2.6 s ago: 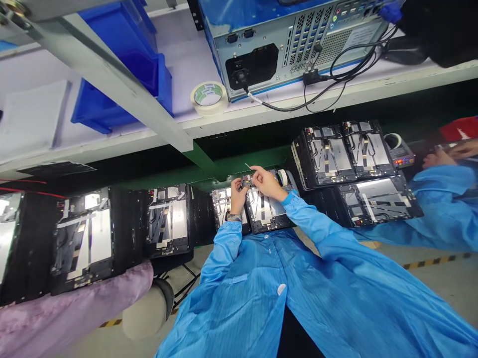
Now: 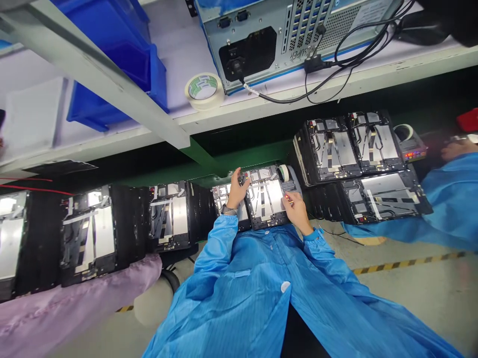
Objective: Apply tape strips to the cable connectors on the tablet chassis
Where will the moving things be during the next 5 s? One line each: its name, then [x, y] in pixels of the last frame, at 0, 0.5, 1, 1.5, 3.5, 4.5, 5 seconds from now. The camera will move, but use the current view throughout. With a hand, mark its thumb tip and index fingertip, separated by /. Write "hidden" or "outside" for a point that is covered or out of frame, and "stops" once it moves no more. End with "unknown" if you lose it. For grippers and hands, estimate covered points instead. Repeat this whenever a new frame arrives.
open tablet chassis: [266, 198] [255, 197] [228, 207] [231, 208] [226, 209] stops
right hand: [284, 198]/[282, 192] [270, 207]/[269, 193] [242, 242]/[239, 223] [242, 253]/[243, 232] [235, 213]/[238, 209] [240, 205]/[240, 200] unknown

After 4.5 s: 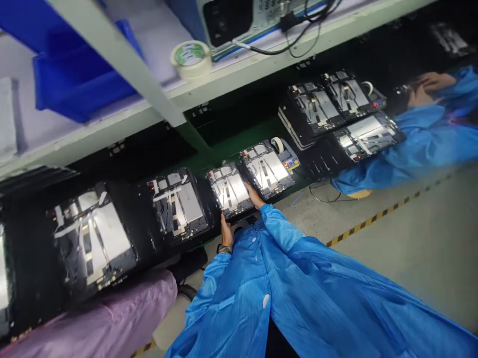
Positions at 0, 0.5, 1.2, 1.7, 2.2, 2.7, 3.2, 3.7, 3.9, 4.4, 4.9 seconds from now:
open tablet chassis: [229, 191] [229, 191] [226, 193] [227, 192] [228, 191] [220, 185] stops
thin metal tweezers: hidden hidden hidden hidden hidden [302, 182] [294, 173] [291, 175] [291, 175] [304, 154] [269, 123]
small tape strip: hidden hidden hidden hidden hidden hidden hidden [295, 172] [295, 171] [310, 144] [271, 138]
left hand: [221, 215]/[228, 209] [222, 213]/[230, 206] [230, 219]/[231, 219] [231, 220]/[229, 222] [233, 219]/[230, 223] [251, 194]/[250, 195] [247, 163]/[245, 163] [260, 157]/[258, 152] [269, 157]/[266, 149] [271, 148]/[265, 140] [267, 150]/[260, 144]

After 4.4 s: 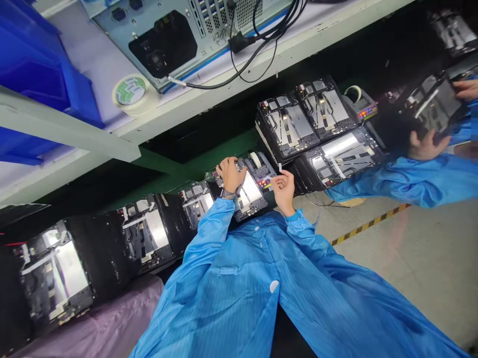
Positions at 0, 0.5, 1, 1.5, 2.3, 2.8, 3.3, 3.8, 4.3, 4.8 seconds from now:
thin metal tweezers: [274, 178] [240, 143] [238, 142] [238, 143] [233, 149] [234, 148] [240, 140] [250, 143] [218, 169] [210, 168]
small tape strip: [280, 167] [243, 158] [241, 159] hidden hidden hidden hidden hidden hidden hidden
left hand: [244, 168]/[238, 160] [241, 169]/[234, 163] [240, 168]/[233, 163] [240, 167]/[234, 163] [240, 168]/[234, 162] [241, 168]/[234, 162] [240, 168]/[233, 162] [242, 169]/[233, 163] [211, 179]/[208, 175] [220, 180]/[214, 177]
right hand: [272, 180]/[280, 172] [242, 165]/[239, 142] [242, 166]/[237, 140] [242, 165]/[238, 142] [243, 166]/[234, 151] [243, 166]/[233, 149] [243, 164]/[241, 141] [245, 161]/[248, 145] [227, 178]/[216, 168] [221, 175]/[209, 169]

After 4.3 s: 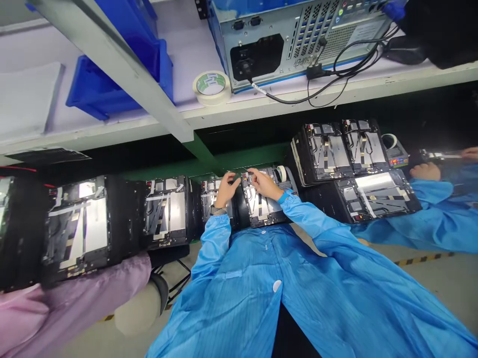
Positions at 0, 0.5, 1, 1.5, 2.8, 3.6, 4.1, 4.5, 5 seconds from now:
open tablet chassis: [264, 198] [264, 198] [264, 198] [264, 198] [264, 198] [264, 197] [223, 198] [165, 208] [163, 212]
thin metal tweezers: [249, 171] [242, 168] [243, 169] [250, 186] [249, 181] hidden hidden hidden hidden
left hand: [239, 178]/[236, 174] [246, 182]/[240, 178] [246, 183]/[240, 178] [245, 183]/[238, 174] [245, 183]/[247, 179] [256, 202]/[245, 191] [198, 211]/[194, 198] [146, 222]/[133, 216] [175, 219]/[170, 212]
right hand: [254, 183]/[247, 170] [250, 178]/[241, 169] [251, 178]/[244, 169] [252, 188]/[249, 182] [255, 191]/[248, 185] [277, 202]/[277, 195] [236, 216]/[237, 199] [173, 223]/[180, 209] [198, 202]/[207, 203]

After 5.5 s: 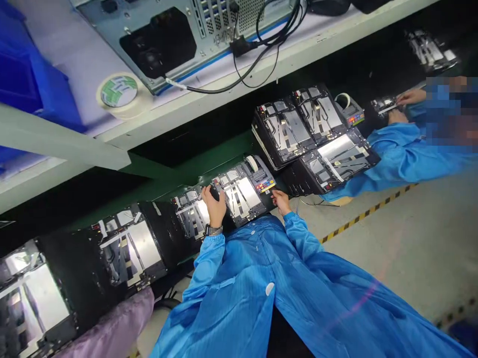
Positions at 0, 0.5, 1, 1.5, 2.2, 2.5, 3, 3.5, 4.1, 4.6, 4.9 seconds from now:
thin metal tweezers: [272, 194] [269, 195] [272, 193] [241, 155] [237, 152] [234, 160] [231, 158] [229, 158] [247, 158] [217, 174] [210, 174]
small black tool: [214, 193] [214, 191] hidden hidden hidden hidden hidden hidden hidden [201, 188] [213, 192]
small tape strip: hidden [273, 189] [279, 187] [243, 166] [240, 165] hidden hidden hidden hidden hidden hidden
left hand: [222, 191]/[212, 185] [220, 190]/[213, 185] [244, 177]/[236, 168] [240, 174]/[235, 166] [239, 175]/[235, 167] [239, 176]/[234, 168] [239, 176]/[234, 168] [240, 176]/[234, 168] [242, 175]/[234, 168] [207, 186]/[204, 180] [219, 188]/[215, 184]
right hand: [271, 187]/[274, 191] [269, 191]/[274, 193] [274, 194]/[280, 190] [244, 171]/[241, 154] [243, 169]/[238, 152] [244, 174]/[233, 162] [244, 173]/[231, 159] [240, 176]/[229, 157] [245, 171]/[248, 155] [226, 186]/[216, 175] [223, 182]/[209, 175]

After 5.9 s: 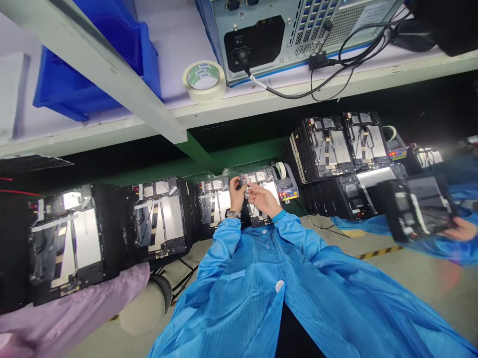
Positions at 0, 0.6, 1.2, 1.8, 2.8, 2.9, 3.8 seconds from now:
thin metal tweezers: [250, 186] [250, 186] [256, 186] [251, 181] [255, 179] [256, 179] [287, 197]
right hand: [253, 190]/[250, 184] [254, 185]/[250, 185] [259, 194]/[253, 188] [251, 184]/[249, 185] [259, 183]/[250, 181] [261, 182]/[252, 179] [289, 198]/[284, 194]

